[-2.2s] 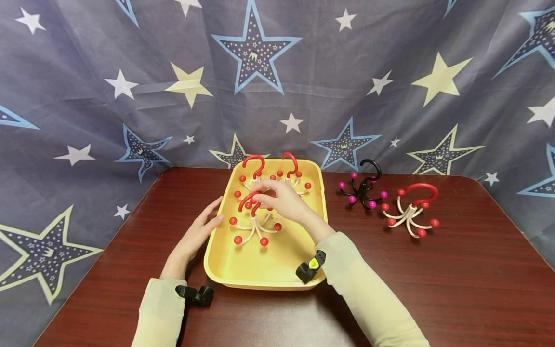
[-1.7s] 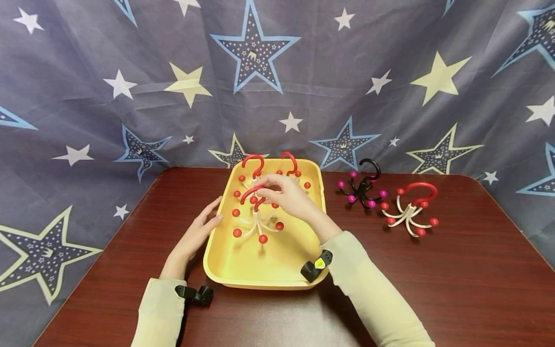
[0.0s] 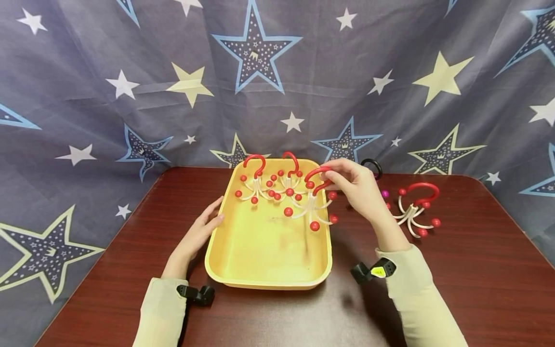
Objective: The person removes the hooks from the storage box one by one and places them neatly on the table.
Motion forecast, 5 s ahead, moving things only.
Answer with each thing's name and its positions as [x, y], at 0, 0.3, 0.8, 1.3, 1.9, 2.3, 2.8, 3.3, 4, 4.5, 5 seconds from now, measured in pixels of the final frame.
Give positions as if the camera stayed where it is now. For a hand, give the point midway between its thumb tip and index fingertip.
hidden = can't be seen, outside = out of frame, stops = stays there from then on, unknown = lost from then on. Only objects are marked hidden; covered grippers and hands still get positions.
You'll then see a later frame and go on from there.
red and white multi-prong hook: [312, 199] [327, 198] [346, 199] [360, 204] [364, 209] stops
right hand: [317, 171] [334, 170] [357, 174] [369, 182] [370, 188] [370, 191] [371, 190] [370, 184] [341, 168] [311, 162] [299, 155]

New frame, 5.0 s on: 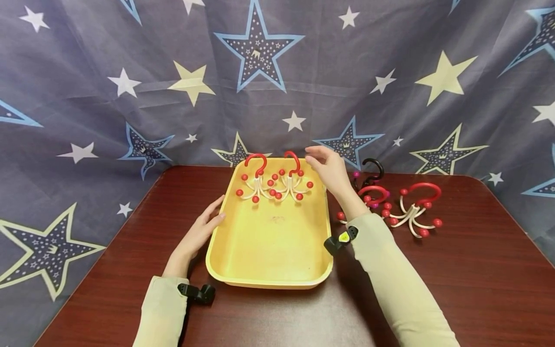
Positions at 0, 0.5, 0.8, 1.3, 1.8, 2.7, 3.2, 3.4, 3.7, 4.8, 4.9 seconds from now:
red and white multi-prong hook: [290, 178] [290, 178] [291, 178] [290, 178] [292, 179] [293, 179] [296, 184] [298, 188] [305, 193] [341, 211] [345, 214]
right hand: [300, 154] [292, 157] [290, 160] [287, 160] [288, 160] [290, 157] [293, 161] [296, 163] [303, 167] [344, 184] [347, 186]

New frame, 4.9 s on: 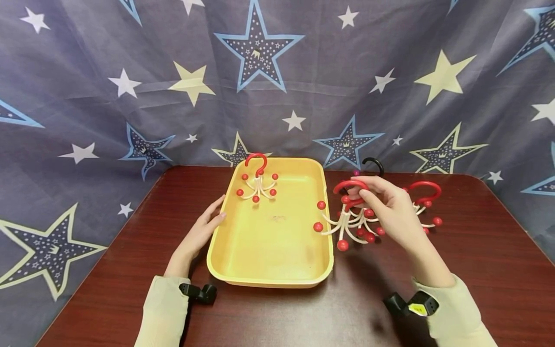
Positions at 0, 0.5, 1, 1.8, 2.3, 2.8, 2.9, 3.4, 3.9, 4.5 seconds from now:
red and white multi-prong hook: [345, 213] [372, 222] [405, 228] [416, 230] stops
right hand: [347, 185] [375, 195] [409, 203] [423, 210] [421, 213] [419, 209] [419, 205] [399, 190] [357, 176] [313, 166]

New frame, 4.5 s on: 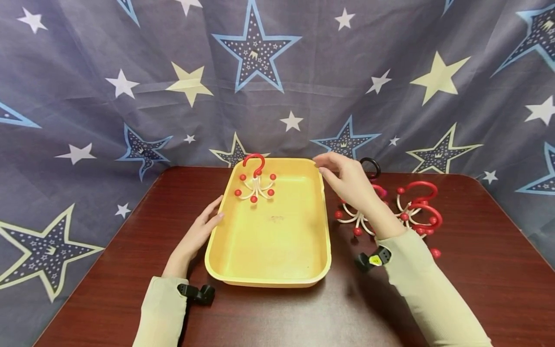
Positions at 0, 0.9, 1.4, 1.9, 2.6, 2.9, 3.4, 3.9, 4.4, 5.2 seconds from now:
red and white multi-prong hook: [257, 179] [257, 179] [257, 179] [256, 179] [256, 182] [256, 185] [261, 185] [273, 191] [293, 196] [342, 207]
right hand: [310, 166] [262, 156] [256, 155] [254, 159] [254, 162] [253, 164] [258, 164] [273, 167] [294, 171] [352, 183]

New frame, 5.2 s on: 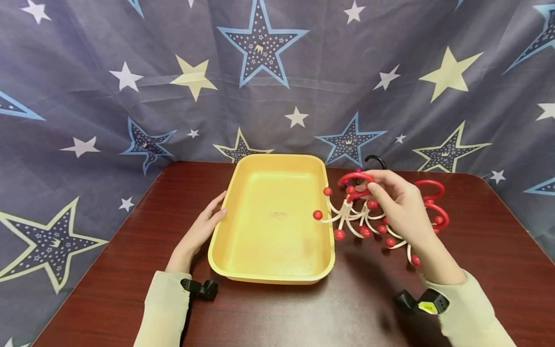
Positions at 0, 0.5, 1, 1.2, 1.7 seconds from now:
red and white multi-prong hook: [347, 205] [369, 226] [373, 238] [371, 241] [370, 245]
right hand: [358, 181] [380, 203] [384, 214] [382, 218] [379, 224]

